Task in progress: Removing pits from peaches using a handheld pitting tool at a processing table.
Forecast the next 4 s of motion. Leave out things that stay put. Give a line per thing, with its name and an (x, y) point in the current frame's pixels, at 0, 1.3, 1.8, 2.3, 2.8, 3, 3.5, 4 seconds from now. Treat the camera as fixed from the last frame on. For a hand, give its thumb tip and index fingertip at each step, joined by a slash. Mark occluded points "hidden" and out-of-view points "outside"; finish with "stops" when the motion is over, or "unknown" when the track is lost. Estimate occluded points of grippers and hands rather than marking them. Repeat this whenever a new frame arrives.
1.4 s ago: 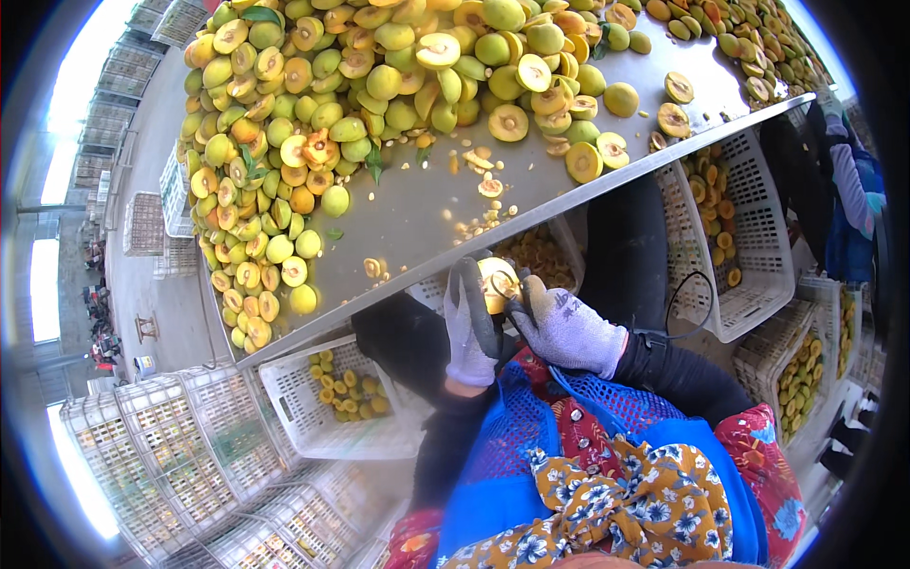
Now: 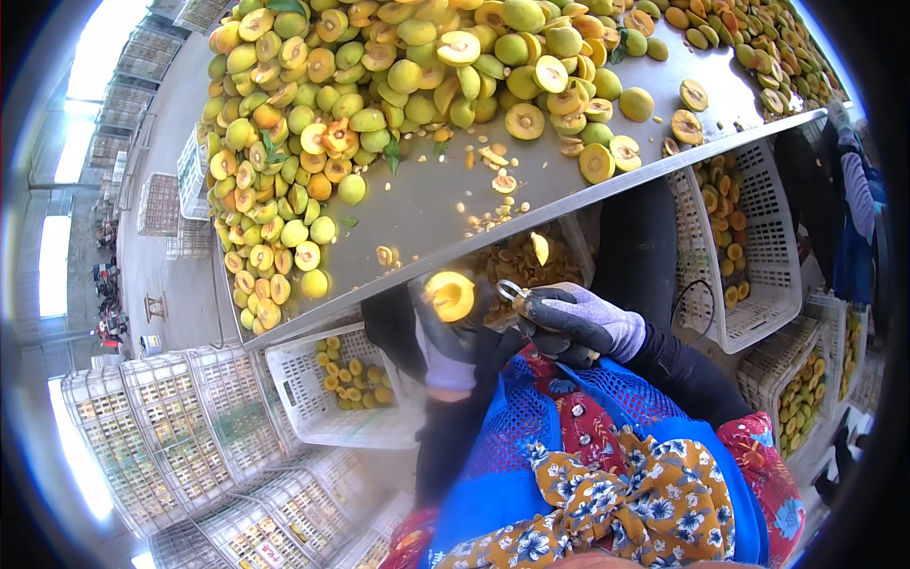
metal loop pitting tool with wooden handle: (520, 299) (509, 300) (515, 271) (559, 270) (544, 250) (533, 272) (541, 303) (541, 312)
yellow peach half: (449, 296) (497, 315) (405, 344) hidden hidden hidden hidden hidden
yellow peach half: (525, 121) (525, 121) (525, 121) (524, 119) (520, 229) (515, 260) (530, 275) (489, 273)
left hand: (428, 290)/(444, 269) (507, 331)/(507, 319) (404, 356)/(395, 339) (520, 133)/(490, 113) (503, 211)/(514, 211) (507, 258)/(500, 234) (502, 268)/(514, 256) (502, 286)/(481, 271)
right hand: (531, 305)/(532, 335) (516, 316)/(506, 288) (522, 298)/(521, 268) (562, 285)/(572, 275) (548, 268)/(563, 257) (539, 291)/(557, 279) (543, 288)/(538, 327) (557, 292)/(552, 338)

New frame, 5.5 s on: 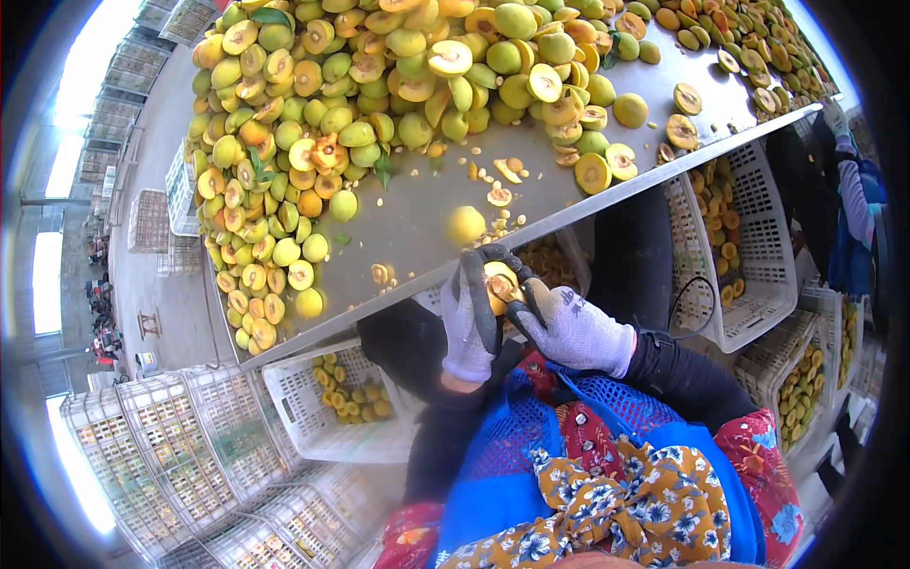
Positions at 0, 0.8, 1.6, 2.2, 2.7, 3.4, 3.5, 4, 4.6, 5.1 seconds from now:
metal loop pitting tool with wooden handle: (513, 296) (531, 302) (528, 323) (540, 335) (523, 311) (523, 302) (524, 307) (536, 328) (521, 325) (530, 315)
yellow peach half: (499, 284) (519, 291) (519, 311) (484, 312) hidden hidden hidden hidden hidden hidden
yellow-green peach half: (466, 225) (466, 225) (466, 225) (466, 225) (466, 225) (506, 292) (509, 297) (526, 303) hidden hidden
left hand: (471, 258)/(499, 254) (502, 284)/(512, 266) (487, 292)/(504, 273) (451, 298)/(455, 283) (450, 232)/(423, 226) (484, 270)/(506, 259) (491, 278)/(511, 270) (506, 289)/(528, 284) (337, 358)/(324, 356) (344, 164)/(310, 160)
right hand: (517, 321)/(528, 304) (531, 312)/(531, 330) (529, 338)/(537, 329) (543, 311)/(541, 342) (536, 339)/(523, 306) (527, 321)/(543, 305) (528, 326)/(544, 309) (537, 312)/(544, 340) (531, 319)/(526, 348) (539, 309)/(553, 340)

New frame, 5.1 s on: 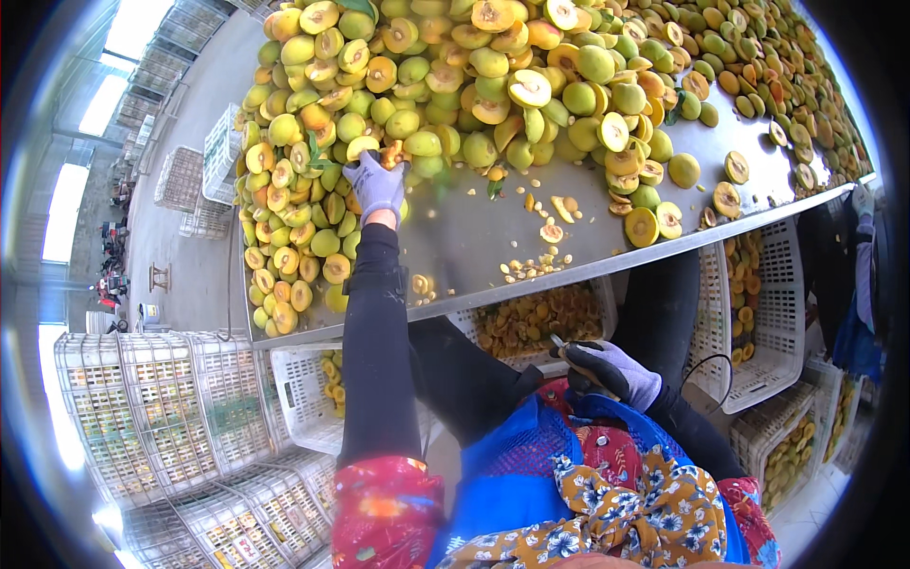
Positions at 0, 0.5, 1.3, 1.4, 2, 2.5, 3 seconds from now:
metal loop pitting tool with wooden handle: (563, 349) (561, 317) (578, 340) (583, 341) (563, 346) (556, 354) (585, 349)
ragged orange peach half: (391, 154) (508, 288) (544, 322) (543, 321) (542, 339) (546, 332) (465, 338)
pale yellow peach half with pit: (363, 149) (500, 200) stops
left hand: (405, 163)/(371, 151) (514, 303)/(494, 276) (548, 334)/(540, 304) (545, 332)/(538, 306) (503, 318)/(545, 312) (527, 328)/(532, 312) (445, 329)/(451, 321)
right hand: (573, 344)/(579, 376) (563, 342)/(566, 345) (584, 333)/(569, 364) (592, 331)/(577, 361) (561, 369)/(573, 357) (556, 374)/(556, 390) (599, 331)/(592, 370)

